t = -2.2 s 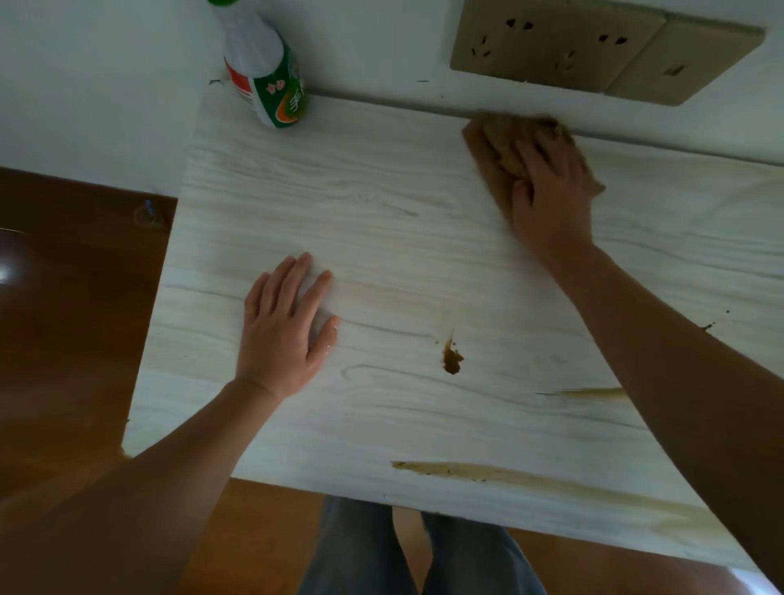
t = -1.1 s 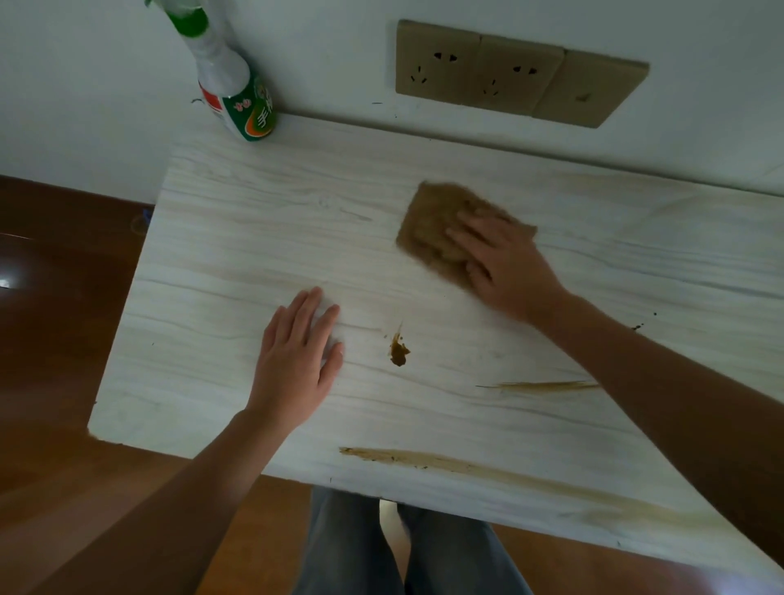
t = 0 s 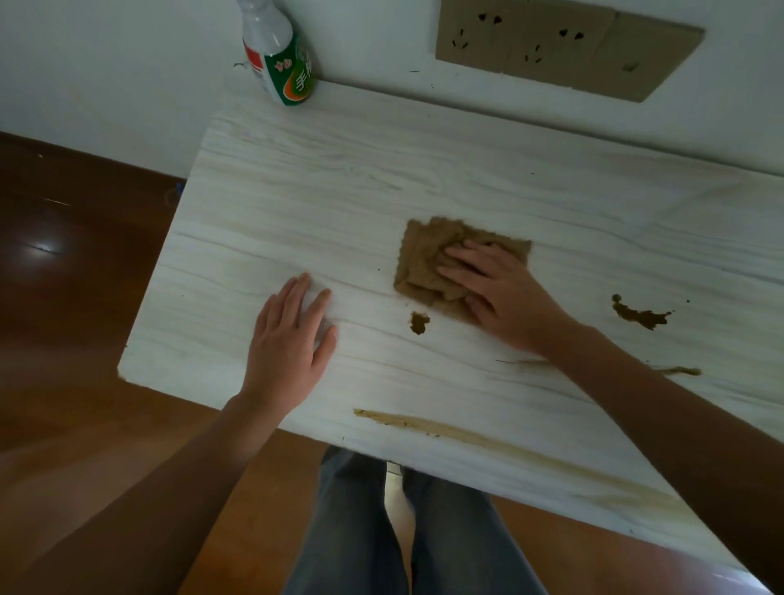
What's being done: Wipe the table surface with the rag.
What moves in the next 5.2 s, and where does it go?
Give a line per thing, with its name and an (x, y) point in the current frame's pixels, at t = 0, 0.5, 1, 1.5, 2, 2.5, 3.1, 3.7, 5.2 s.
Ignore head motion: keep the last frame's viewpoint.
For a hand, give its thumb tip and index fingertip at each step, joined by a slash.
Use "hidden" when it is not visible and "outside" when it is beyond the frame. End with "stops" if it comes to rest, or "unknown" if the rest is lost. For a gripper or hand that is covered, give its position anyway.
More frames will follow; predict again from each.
brown rag: (456, 266) (471, 251) (466, 314) (492, 243) (464, 292) (404, 342) (395, 340) (403, 299) (382, 156)
right hand: (469, 296)/(444, 266) (464, 283)/(458, 247) (452, 345)/(461, 309) (478, 267)/(489, 232) (463, 322)/(458, 282) (410, 382)/(395, 342) (396, 380)/(381, 342) (402, 337)/(393, 298) (376, 187)/(371, 161)

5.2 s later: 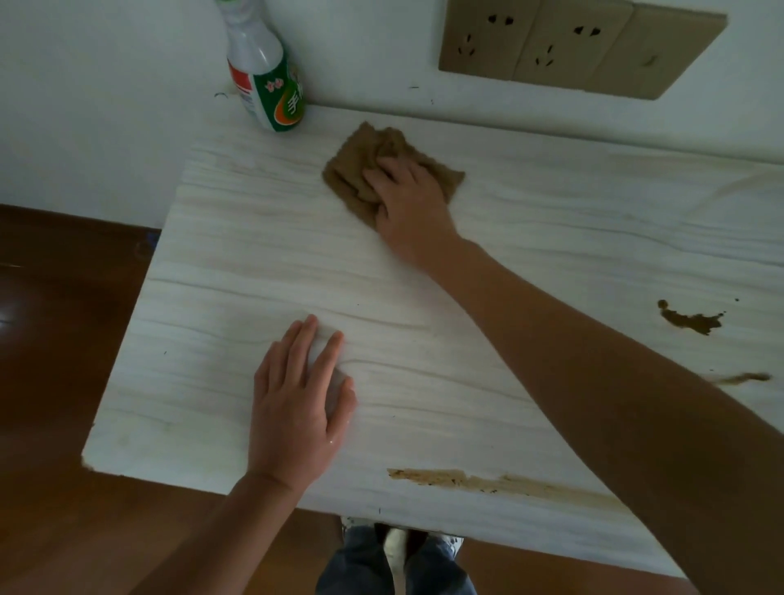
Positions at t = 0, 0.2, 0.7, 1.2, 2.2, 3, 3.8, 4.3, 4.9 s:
brown rag: (387, 175) (407, 231) (399, 135) (397, 289) (437, 450) (368, 514) (347, 495) (460, 482) (442, 463)
left hand: (342, 378)/(331, 336) (343, 379)/(332, 336) (344, 378)/(333, 335) (342, 376)/(331, 336) (347, 379)/(332, 335) (280, 427)/(281, 379) (280, 424)/(281, 378) (279, 423)/(282, 379) (284, 431)/(282, 380)
right hand: (384, 208)/(374, 183) (414, 270)/(400, 238) (383, 146)/(377, 114) (410, 337)/(378, 304) (450, 499)/(417, 453) (377, 567)/(348, 521) (341, 546)/(330, 495) (447, 512)/(451, 459) (421, 494)/(439, 434)

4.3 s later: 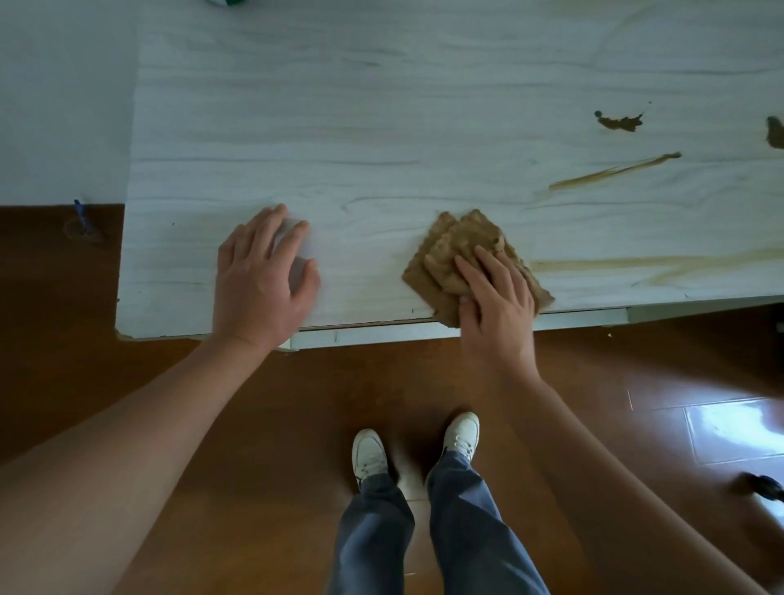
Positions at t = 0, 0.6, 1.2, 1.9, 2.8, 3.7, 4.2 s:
brown rag: (473, 270) (456, 256) (613, 211) (558, 125) (517, 154) (535, 122) (558, 160)
left hand: (306, 259)/(297, 226) (314, 262)/(298, 227) (478, 213)/(458, 183) stops
right hand: (468, 294)/(461, 259) (445, 281)/(447, 239) (609, 230)/(600, 196) (549, 144)/(546, 112) (514, 186)/(501, 153) (527, 143)/(520, 113) (568, 183)/(548, 153)

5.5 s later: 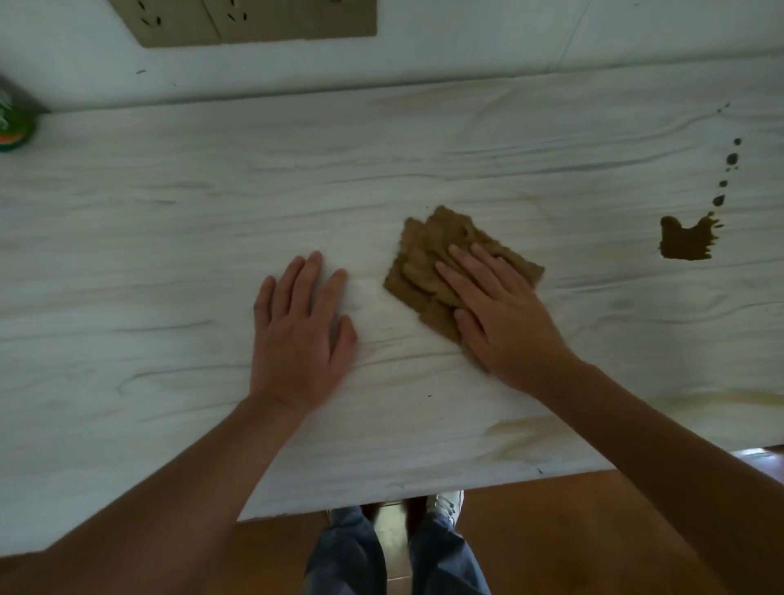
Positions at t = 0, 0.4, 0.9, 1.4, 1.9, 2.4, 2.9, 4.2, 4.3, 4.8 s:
brown rag: (456, 272) (489, 142) (500, 180) (426, 260) (415, 177) (292, 236) (273, 140) (442, 144) (456, 139) (578, 104)
left hand: (344, 316)/(333, 272) (342, 317)/(332, 272) (342, 315)/(333, 272) (344, 316)/(333, 272) (230, 285)/(221, 247) (213, 281)/(200, 243) (215, 282)/(202, 243) (421, 232)/(394, 201) stops
right hand: (459, 308)/(446, 266) (459, 164)/(471, 135) (493, 205)/(486, 172) (425, 298)/(413, 260) (397, 201)/(412, 165) (302, 274)/(288, 236) (253, 167)/(261, 145) (448, 181)/(425, 155) (471, 167)/(449, 139) (553, 122)/(565, 91)

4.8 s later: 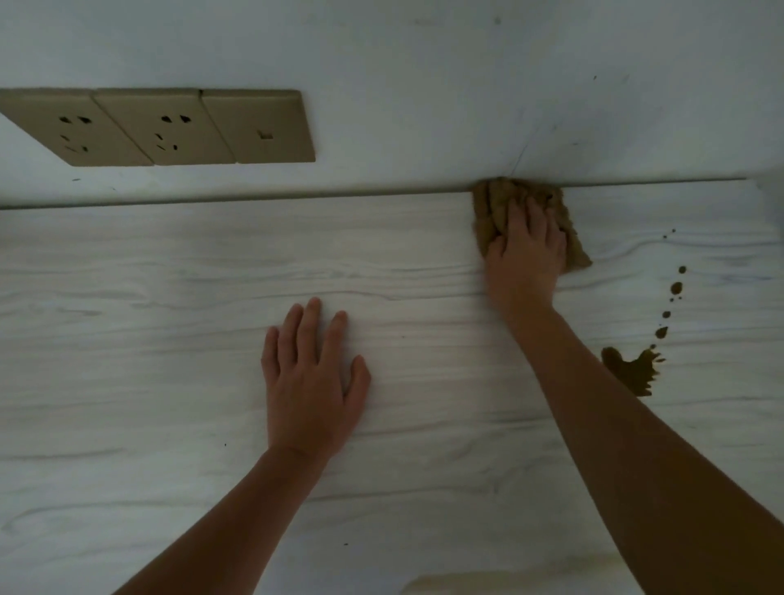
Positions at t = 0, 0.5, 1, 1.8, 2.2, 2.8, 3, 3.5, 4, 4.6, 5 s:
brown rag: (526, 223) (447, 245) (588, 233) (621, 208) (606, 213) (711, 241) (724, 207) (721, 299) (650, 324) (616, 309) (690, 294)
left hand: (353, 356)/(332, 315) (354, 357)/(333, 316) (441, 353)/(416, 318) (504, 354)/(480, 314) stops
right hand: (500, 240)/(514, 207) (454, 267)/(440, 245) (563, 275)/(556, 233) (607, 243)/(599, 200) (604, 241)/(593, 206) (722, 281)/(697, 247) (719, 233)/(710, 197) (742, 338)/(716, 300) (675, 375)/(643, 339) (632, 363)/(601, 324) (700, 336)/(677, 297)

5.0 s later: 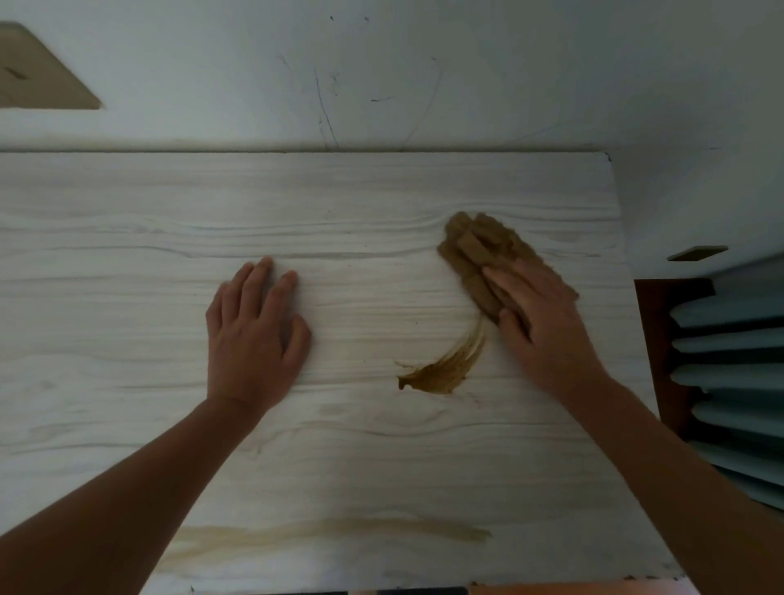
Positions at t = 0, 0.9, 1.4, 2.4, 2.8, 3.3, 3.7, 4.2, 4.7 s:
brown rag: (500, 266) (441, 281) (503, 267) (389, 344) (532, 264) (415, 366) (411, 348) (451, 275) (505, 254)
right hand: (506, 310)/(490, 269) (425, 338)/(415, 290) (500, 313)/(491, 268) (396, 415)/(373, 368) (528, 303)/(524, 262) (426, 414)/(417, 364) (422, 378)/(398, 337) (448, 312)/(432, 281) (507, 283)/(492, 248)

